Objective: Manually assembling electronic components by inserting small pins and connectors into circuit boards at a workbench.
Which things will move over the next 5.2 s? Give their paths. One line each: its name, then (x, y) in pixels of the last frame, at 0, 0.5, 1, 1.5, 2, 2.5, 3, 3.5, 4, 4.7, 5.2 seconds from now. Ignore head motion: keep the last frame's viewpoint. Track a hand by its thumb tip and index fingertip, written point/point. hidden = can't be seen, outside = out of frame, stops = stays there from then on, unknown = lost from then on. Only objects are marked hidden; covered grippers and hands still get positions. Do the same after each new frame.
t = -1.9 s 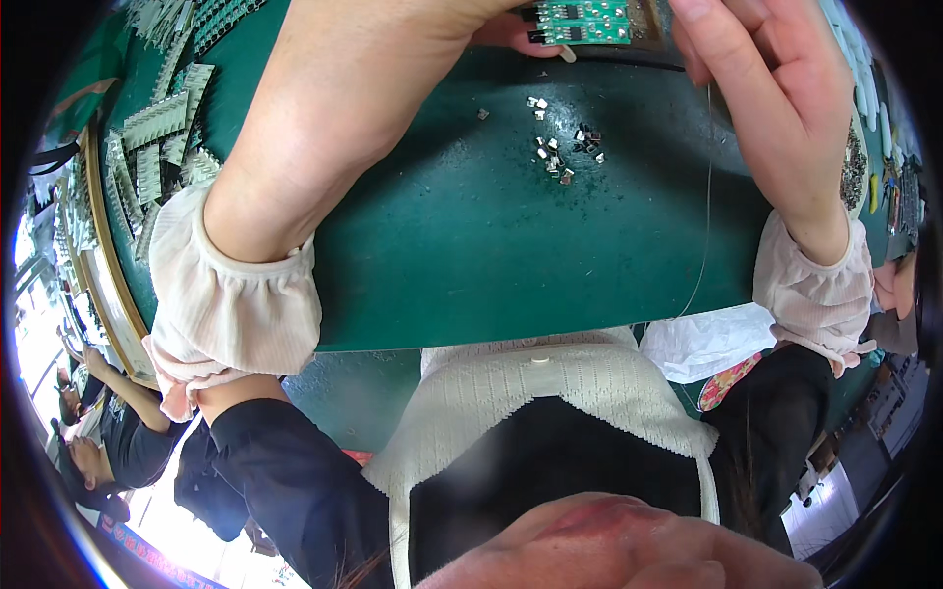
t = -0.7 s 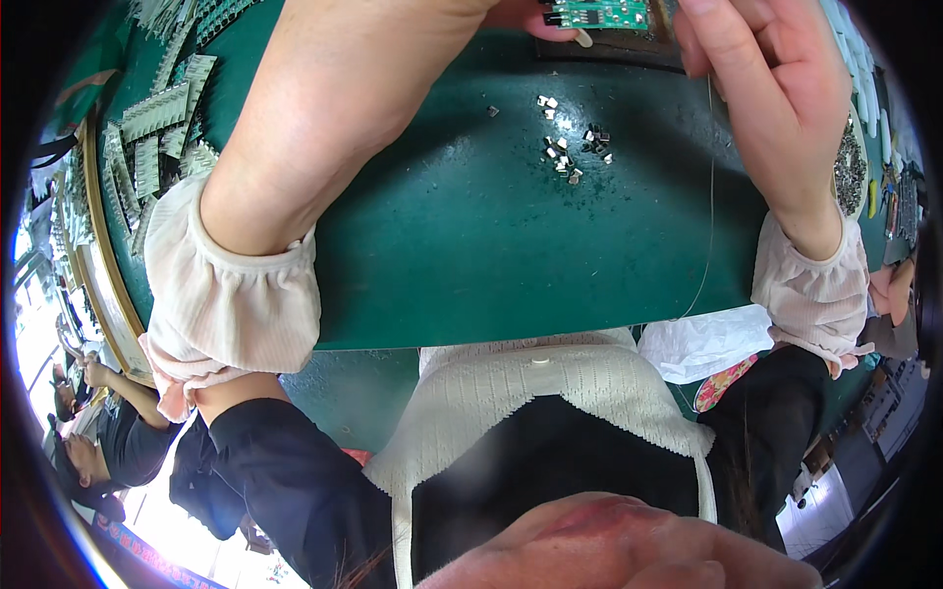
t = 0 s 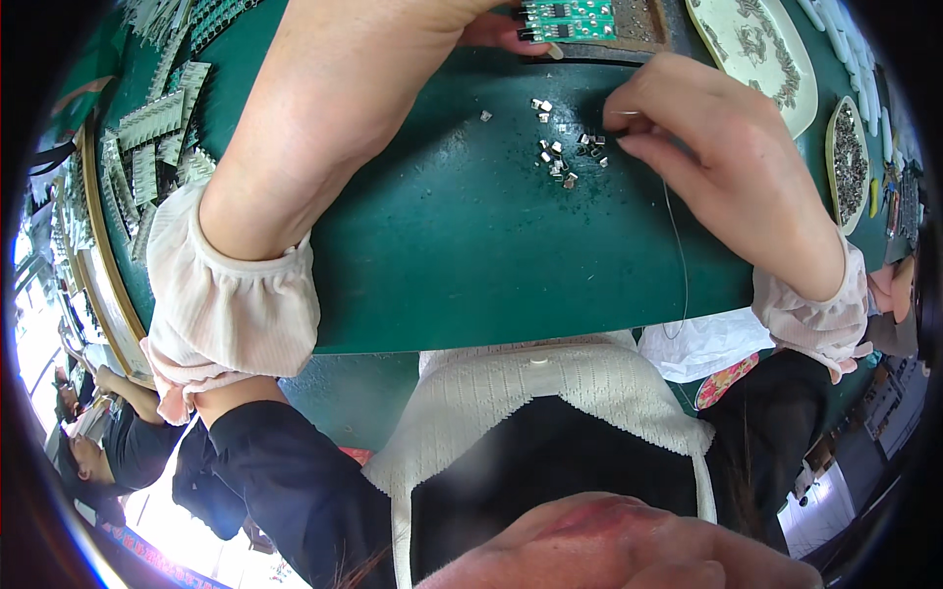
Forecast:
green circuit board strip: (569, 19) (560, 25) (559, 32) (583, 61) (582, 63) (585, 61) (580, 38) (591, 27) (587, 27) (576, 36) (560, 36)
thin solder wire: (681, 250) (675, 243) (682, 250) (688, 214) (704, 224) (709, 226) (713, 212) (701, 198) (699, 197) (704, 233) (692, 279)
left hand: outside outside outside (580, 11)/outside (582, 11)/outside (578, 22)/outside outside outside outside outside outside
right hand: (639, 136)/(625, 112) (631, 136)/(619, 116) (634, 132)/(621, 113) (648, 71)/(654, 53) (642, 77)/(649, 43) (651, 78)/(649, 28) (668, 28)/(679, 12) outside outside (669, 99)/(676, 83) (619, 159)/(612, 140)

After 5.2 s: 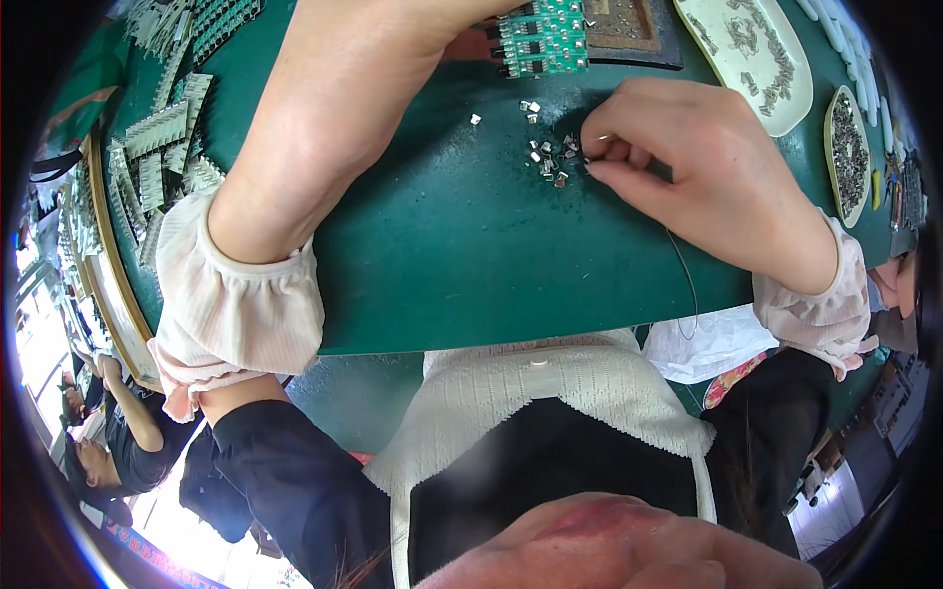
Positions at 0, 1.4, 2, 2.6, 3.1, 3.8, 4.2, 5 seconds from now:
green circuit board strip: (542, 37) (567, 65) (576, 75) (564, 42) (579, 35) (569, 47) (552, 36) (565, 76)
thin solder wire: (688, 275) (699, 211) (699, 216) (730, 205) (726, 204) (713, 229) (693, 271) (679, 206)
left hand: outside outside (559, 19)/outside outside outside outside outside (550, 15)/outside
right hand: (611, 157)/(602, 138) (626, 71)/(627, 15) (639, 70)/(632, 17) outside outside (667, 82)/(667, 68) (601, 141)/(587, 116) (619, 77)/(627, 52)

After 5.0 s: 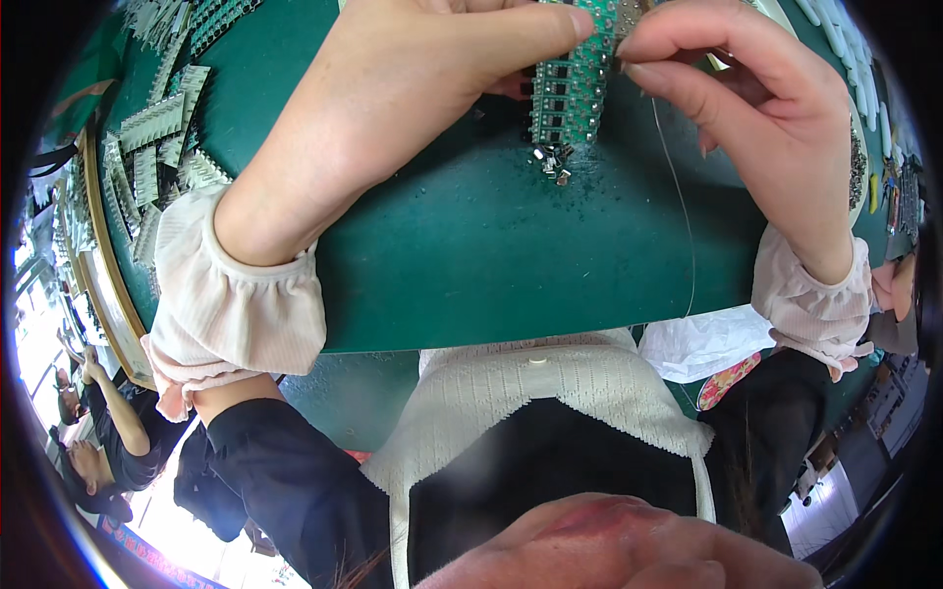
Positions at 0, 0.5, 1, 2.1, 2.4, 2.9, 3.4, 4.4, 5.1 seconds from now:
green circuit board strip: (570, 74) (584, 81) (584, 86) (586, 83) (571, 75) (582, 47) (586, 43) (544, 36) (571, 77)
thin solder wire: (682, 206) (687, 211) (697, 207) (717, 229) (689, 207) (708, 197) (696, 191) (670, 240) (683, 204)
small rectangular metal jig: hidden hidden hidden (643, 49) (627, 30) hidden hidden hidden hidden
left hand: (558, 12)/outside (578, 20)/(577, 4) (573, 25)/(566, 9) (590, 6)/outside outside outside outside outside (553, 9)/outside
right hand: (625, 76)/(634, 52) (635, 72)/(646, 57) (641, 70)/(664, 49) (656, 87)/(657, 36) (649, 62)/(650, 4) outside outside (609, 118)/(593, 93) (644, 49)/(648, 36)

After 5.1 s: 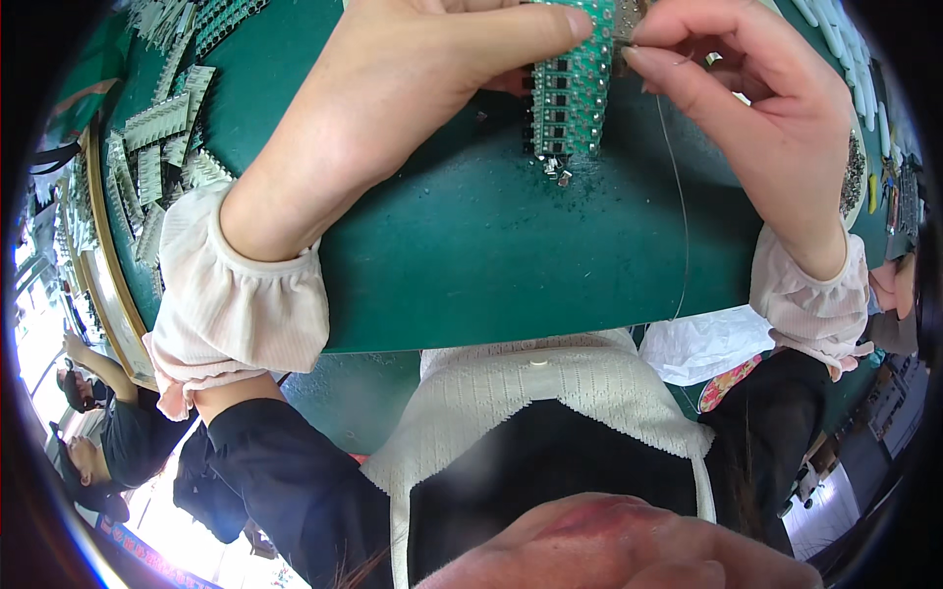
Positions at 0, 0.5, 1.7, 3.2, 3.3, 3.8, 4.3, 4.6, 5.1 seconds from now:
green circuit board strip: (570, 80) (571, 84) (572, 60) (528, 43) (525, 40) (523, 42) (528, 55) (551, 82) (570, 100)
thin solder wire: (682, 203) (694, 221) (706, 203) (664, 241) (660, 252) (662, 232) (670, 240) (662, 210) (687, 211)
left hand: (552, 12)/outside outside outside outside outside outside outside (545, 17)/(529, 2) (552, 14)/(538, 7)
right hand: (642, 50)/(646, 38) (631, 61)/(633, 31) (658, 33)/(672, 7) (613, 131)/(599, 106) (593, 138)/(579, 116) (619, 128)/(609, 105) (631, 125)/(624, 107) (628, 72)/(641, 63) (631, 68)/(640, 49)

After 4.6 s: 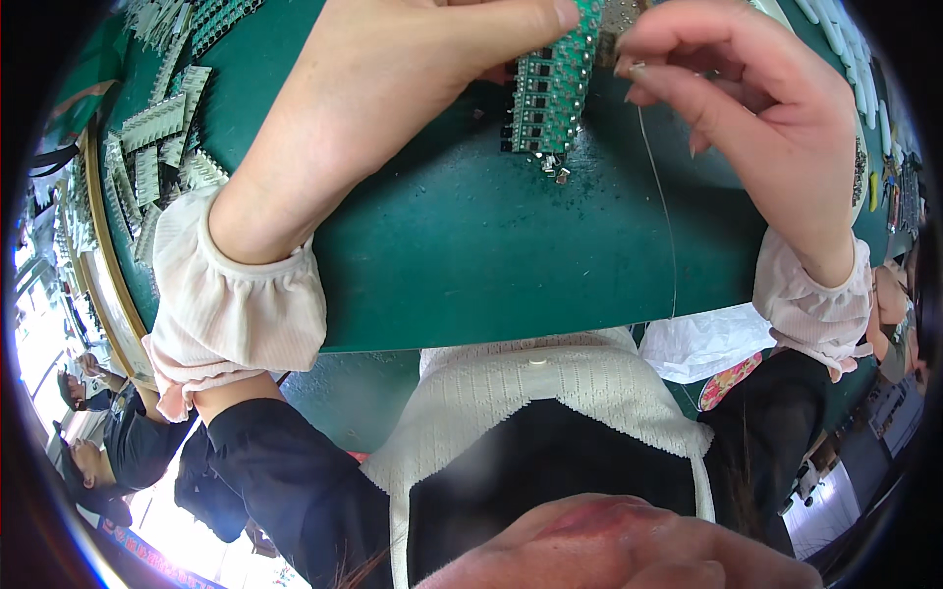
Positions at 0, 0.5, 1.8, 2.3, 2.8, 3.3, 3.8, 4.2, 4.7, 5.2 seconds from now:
green circuit board strip: (553, 78) (571, 97) (572, 97) (566, 88) (570, 60) (579, 58) (576, 62) (542, 53) (533, 55) (566, 105)
thin solder wire: (665, 209) (689, 210) (697, 220) (678, 201) (713, 202) (707, 200) (717, 202) (686, 222) (665, 235) (686, 214)
left hand: (546, 13)/outside (553, 9)/(539, 2) (574, 18)/outside (567, 22)/outside outside outside outside outside outside (565, 39)/(528, 6)
right hand: (631, 69)/(644, 60) (634, 65)/(642, 45) (639, 65)/(648, 21) (612, 74)/(618, 19) (658, 1)/outside outside outside (638, 93)/(642, 79) (616, 114)/(611, 96) (631, 60)/(634, 42)

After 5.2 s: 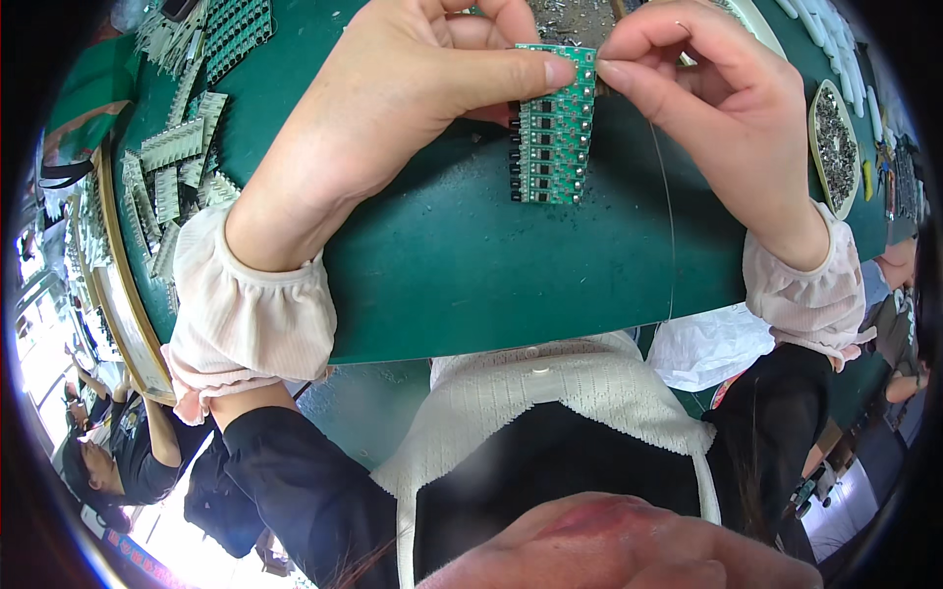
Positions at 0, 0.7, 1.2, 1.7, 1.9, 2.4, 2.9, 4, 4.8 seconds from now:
green circuit board strip: (554, 125) (551, 133) (544, 127) (552, 132) (548, 132) (552, 92) (555, 89) (555, 88) (556, 177)
thin solder wire: (670, 216) (680, 226) (680, 224) (678, 222) (676, 221) (692, 204) (685, 201) (683, 199) (677, 199)
small rectangular metal jig: hidden (608, 70) (607, 64) (603, 67) (602, 68) hidden hidden hidden (611, 127)
left hand: (549, 66)/(516, 38) (540, 74)/(516, 41) (550, 53)/(526, 23) (553, 63)/(523, 27) (551, 68)/(520, 22) (537, 20)/outside outside outside (566, 140)/(554, 90)
right hand: (611, 79)/(612, 62) (620, 100)/(616, 58) (619, 93)/(621, 52) unknown

